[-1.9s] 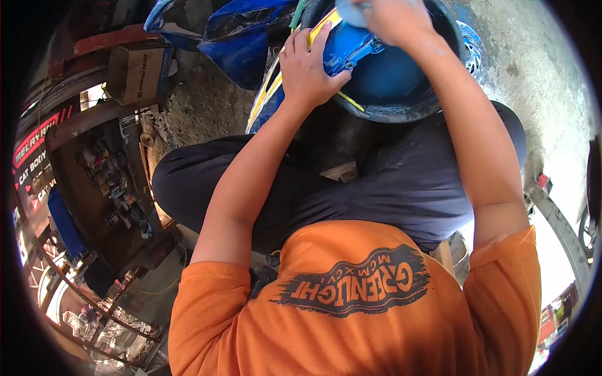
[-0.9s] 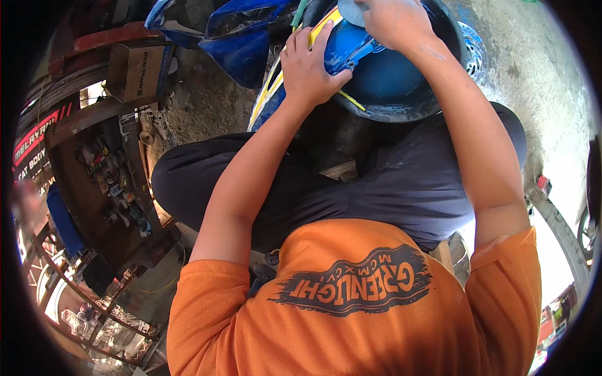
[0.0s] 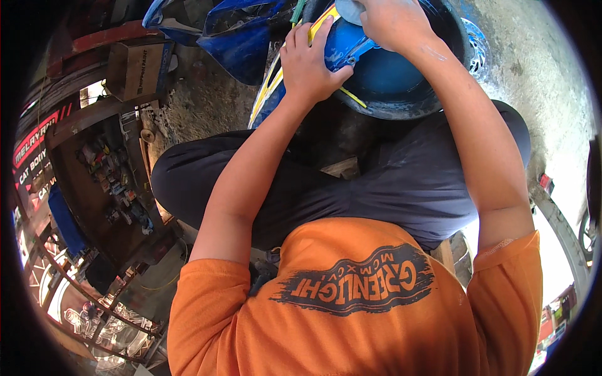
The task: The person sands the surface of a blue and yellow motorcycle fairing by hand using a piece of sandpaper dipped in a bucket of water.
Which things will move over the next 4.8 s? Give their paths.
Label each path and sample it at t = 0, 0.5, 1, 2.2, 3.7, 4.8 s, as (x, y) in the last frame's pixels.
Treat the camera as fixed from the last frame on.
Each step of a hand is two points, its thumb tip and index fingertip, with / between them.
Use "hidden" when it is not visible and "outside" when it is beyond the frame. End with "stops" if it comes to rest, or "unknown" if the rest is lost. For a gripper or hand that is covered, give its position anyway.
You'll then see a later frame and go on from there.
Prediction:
right hand: (366, 9)/(366, 7) (375, 3)/(376, 4) (370, 12)/(371, 12) (363, 13)/(365, 8) (357, 17)/(361, 8) (360, 20)/(362, 7)

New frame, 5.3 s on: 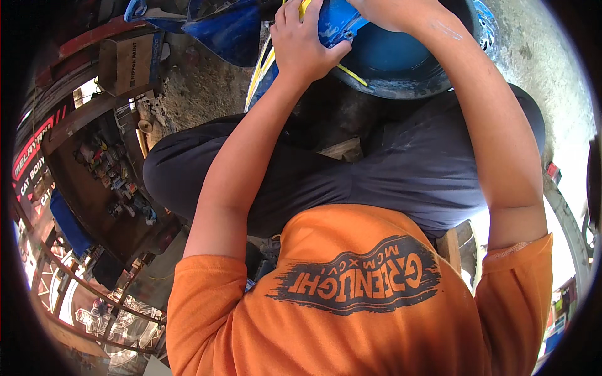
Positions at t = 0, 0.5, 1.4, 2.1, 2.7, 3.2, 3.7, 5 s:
light blue sandpaper piece: hidden hidden (343, 0) outside outside outside outside outside

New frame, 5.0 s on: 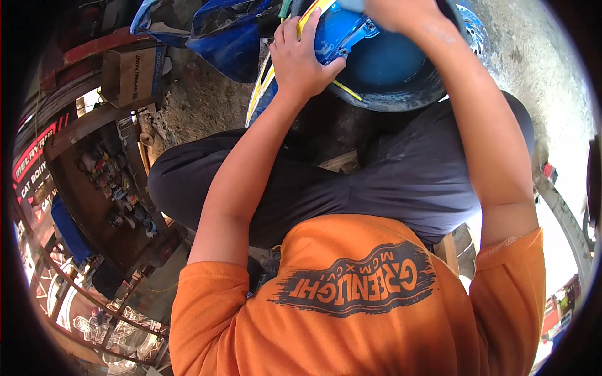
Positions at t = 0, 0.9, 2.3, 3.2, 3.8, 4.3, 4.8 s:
light blue sandpaper piece: (352, 5) (337, 9) (349, 2) (350, 5) (350, 7) (352, 8) (346, 10)

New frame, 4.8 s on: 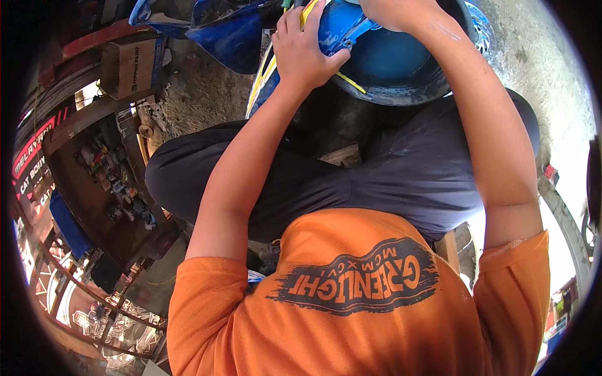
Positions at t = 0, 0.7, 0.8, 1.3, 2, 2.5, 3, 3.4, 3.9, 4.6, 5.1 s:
right hand: outside outside outside outside (355, 2)/outside (356, 3)/outside (354, 3)/outside (355, 6)/outside (360, 5)/outside outside outside

